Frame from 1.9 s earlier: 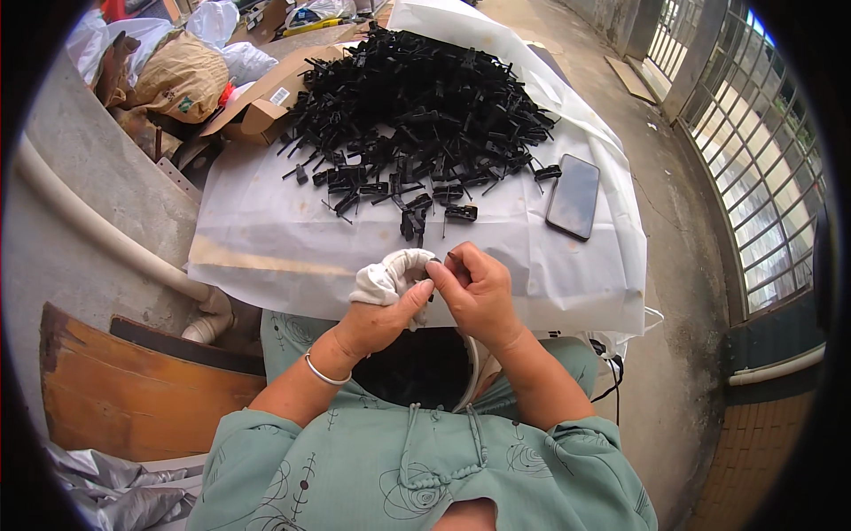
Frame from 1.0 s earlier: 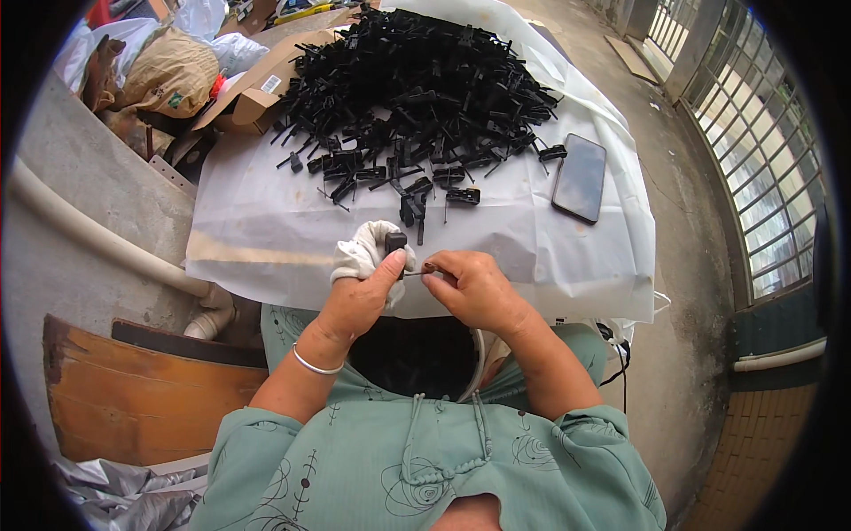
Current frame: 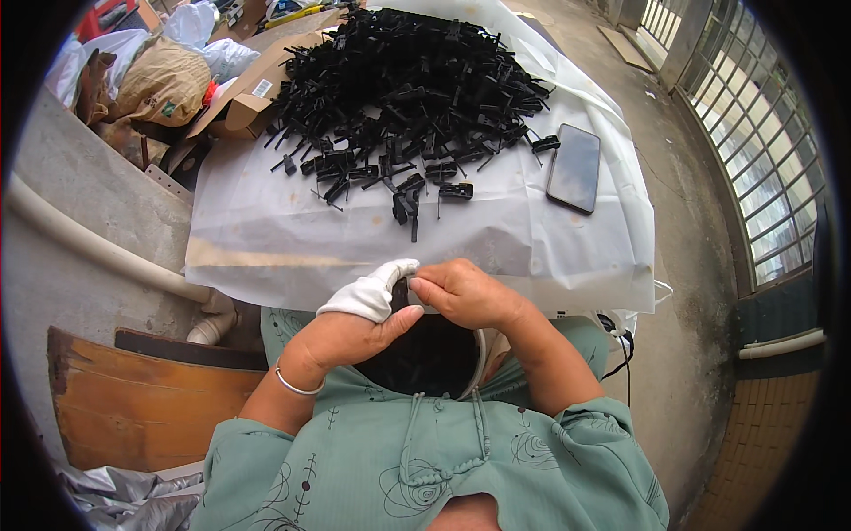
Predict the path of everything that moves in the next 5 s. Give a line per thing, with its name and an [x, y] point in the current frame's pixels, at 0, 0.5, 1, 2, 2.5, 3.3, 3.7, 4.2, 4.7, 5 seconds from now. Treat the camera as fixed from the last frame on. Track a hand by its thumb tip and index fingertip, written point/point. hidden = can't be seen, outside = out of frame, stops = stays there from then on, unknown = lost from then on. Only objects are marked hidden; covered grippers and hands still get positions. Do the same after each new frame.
black plastic clip: [402, 208] [400, 219] [428, 248] [421, 251] [413, 256] [402, 257] [400, 279] hidden hidden hidden
black plastic clip: [411, 185] [411, 185] [411, 185] [411, 185] [411, 185] [411, 185] [411, 185] [426, 235] [415, 259] [419, 256]
black plastic clip: hidden [411, 185] [411, 185] [411, 185] [411, 185] [411, 185] [411, 185] [416, 206] [423, 232] [423, 232]
left hand: [412, 301]/[407, 271] [403, 231]/[400, 212] [412, 256]/[418, 239] [424, 269]/[424, 249] [417, 268]/[413, 242] [410, 268]/[418, 248] [400, 286]/[407, 262] [379, 242]/[400, 245] [411, 256]/[420, 246] [419, 272]/[419, 247]
right hand: [416, 279]/[429, 290] [431, 237]/[434, 244] [418, 283]/[414, 270] [427, 258]/[433, 273] [420, 256]/[427, 271] [426, 262]/[432, 264] [417, 255]/[427, 256] [451, 255]/[449, 224] [417, 281]/[421, 258] [426, 254]/[436, 263]

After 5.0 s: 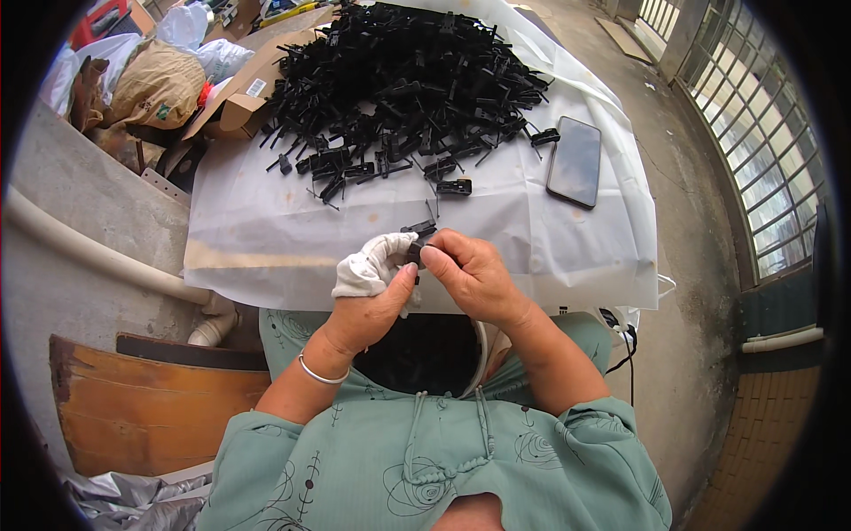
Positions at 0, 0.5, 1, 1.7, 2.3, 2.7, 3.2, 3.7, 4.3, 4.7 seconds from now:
small metal trimming blade: hidden hidden hidden [429, 265] [438, 254] [444, 248] [450, 240] hidden hidden hidden
black plastic clip: [415, 255] [404, 259] [406, 260] [378, 244] [396, 262] [392, 275] hidden hidden hidden hidden
black plastic clip: [422, 230] [422, 230] [422, 230] [422, 230] [422, 230] [422, 230] [405, 234] [403, 240] [411, 259] [399, 263]
left hand: [415, 271]/[415, 245] [409, 270]/[405, 242] [409, 272]/[406, 242] [384, 249]/[383, 220] [404, 272]/[412, 255] [399, 288]/[403, 266] [403, 285]/[404, 268] [402, 253]/[394, 230] [411, 274]/[409, 251] [403, 273]/[399, 248]
right hand: [422, 253]/[432, 262] [410, 253]/[419, 270] [415, 258]/[423, 275] [419, 271]/[419, 261] [412, 269]/[420, 276] [404, 278]/[415, 283] [440, 240]/[452, 249] [402, 277]/[425, 278] [415, 265]/[423, 280] [406, 260]/[410, 279]

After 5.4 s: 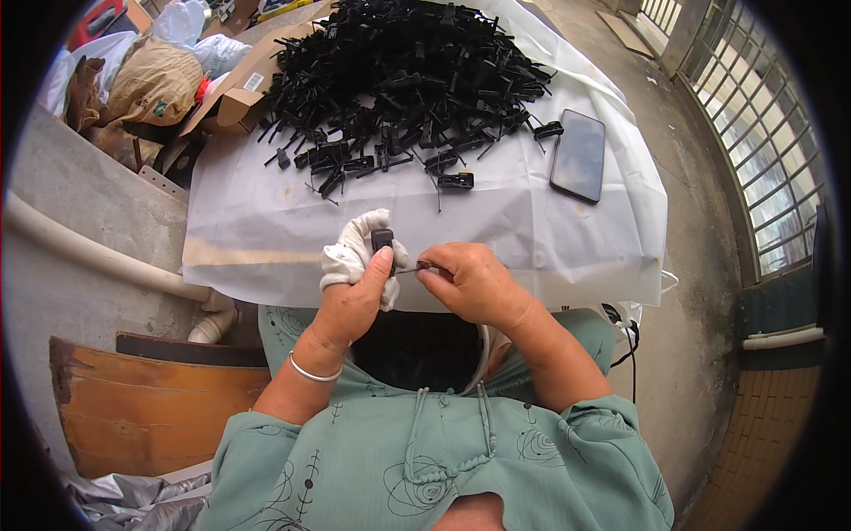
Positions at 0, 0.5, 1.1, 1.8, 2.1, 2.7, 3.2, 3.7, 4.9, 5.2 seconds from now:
black plastic clip: [383, 243] [401, 259] [388, 266] hidden hidden hidden hidden hidden hidden hidden
black plastic clip: [455, 181] [455, 181] [455, 181] [422, 210] [418, 238] [411, 248] [405, 249] [406, 257] [405, 258] hidden
left hand: [386, 249]/[383, 221] [407, 272]/[417, 247] [395, 275]/[399, 253] [404, 233]/[402, 206] [413, 250]/[416, 229] [409, 258]/[413, 234] [413, 258]/[407, 231] [408, 272]/[417, 240] [407, 271]/[416, 247] [410, 258]/[408, 231]
right hand: [425, 268]/[423, 263] [416, 273]/[422, 271] [397, 271]/[405, 274] [438, 247]/[447, 251] [421, 252]/[434, 248] [418, 250]/[428, 267] [415, 252]/[421, 261] [422, 268]/[422, 259] [413, 263]/[418, 274] [437, 246]/[452, 263]

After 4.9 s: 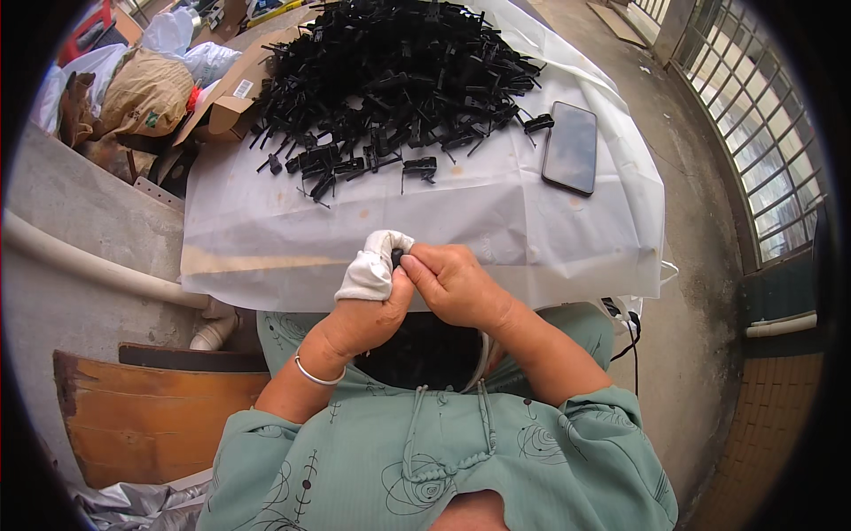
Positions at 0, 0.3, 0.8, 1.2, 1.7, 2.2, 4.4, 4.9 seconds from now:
bunch of black plastic clips: hidden hidden hidden [391, 113] [404, 109] [397, 176] [385, 166] [385, 166]
left hand: [401, 272]/[409, 247] [403, 259]/[400, 232] [385, 211]/[391, 198] [240, 249]/[228, 222] [423, 101]/[402, 73] [411, 149]/[399, 132] [413, 268]/[407, 240] [396, 259]/[400, 228]
right hand: [406, 263]/[412, 275] [430, 245]/[446, 262] [448, 213]/[460, 232] [433, 220]/[446, 237] [427, 239]/[437, 248] [445, 221]/[454, 215] [412, 252]/[426, 263] [422, 263]/[419, 255]

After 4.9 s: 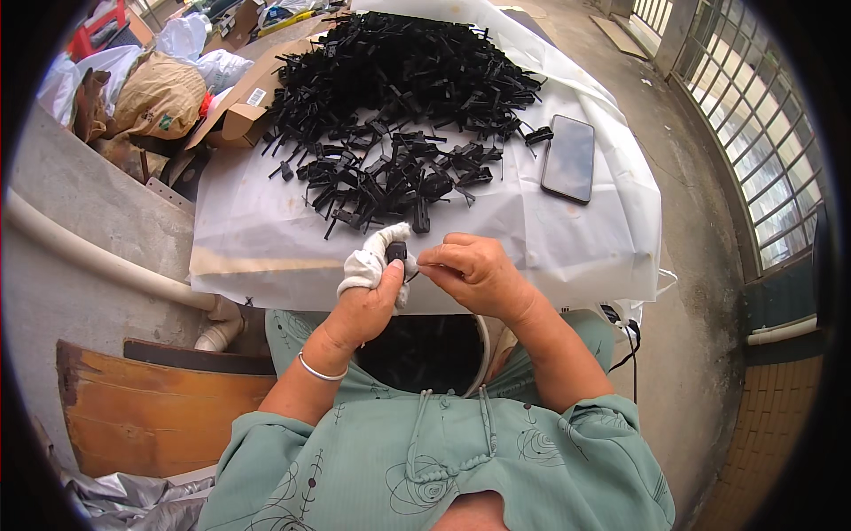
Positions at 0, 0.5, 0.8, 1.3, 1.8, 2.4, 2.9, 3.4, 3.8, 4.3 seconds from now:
black plastic clip: hidden hidden hidden [424, 213] [423, 205] [431, 229] [435, 231] [443, 216] [436, 219] [403, 197]
left hand: [401, 264]/[406, 236] [409, 276]/[416, 255] [396, 278]/[400, 259] [392, 256]/[394, 241] [420, 211]/[407, 190] [431, 213]/[432, 198] [446, 210]/[454, 191] [442, 227]/[446, 204] [437, 228]/[441, 205] [415, 207]/[410, 183]
right hand: [426, 268]/[423, 261] [418, 269]/[424, 276] [398, 272]/[411, 275] [424, 221]/[437, 221] [425, 237]/[436, 244] [422, 241]/[432, 229] [432, 239]/[433, 229] [452, 210]/[459, 216] [443, 220]/[448, 232] [441, 225]/[444, 225]

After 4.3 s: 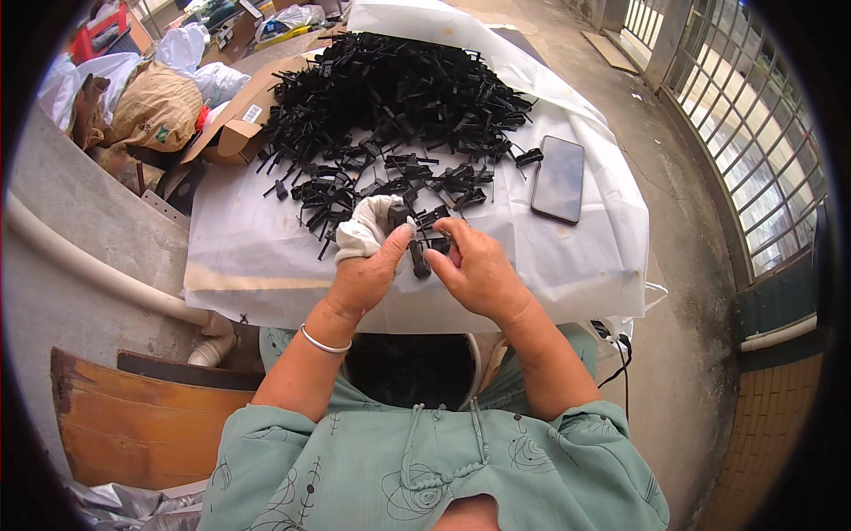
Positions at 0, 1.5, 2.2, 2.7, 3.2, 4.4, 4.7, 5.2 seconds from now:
small metal trimming blade: hidden hidden hidden hidden [423, 284] [450, 270] hidden hidden
black plastic clip: [419, 259] [420, 253] [409, 268] [409, 272] [377, 258] hidden hidden hidden
black plastic clip: hidden [444, 241] [444, 241] [444, 241] [444, 241] [420, 247] [415, 257] [413, 269]
left hand: [410, 228]/[404, 204] [383, 282]/[386, 263] [405, 270]/[403, 256] [411, 285]/[410, 258] [384, 262]/[384, 235] [415, 278]/[402, 251] [407, 268]/[407, 244] [412, 284]/[414, 264]
right hand: [435, 246]/[438, 245] [418, 275]/[439, 268] [405, 291]/[415, 279] [415, 277]/[423, 290] [417, 289]/[420, 281] [438, 273]/[453, 284] [415, 286]/[438, 286] [421, 277]/[436, 286]

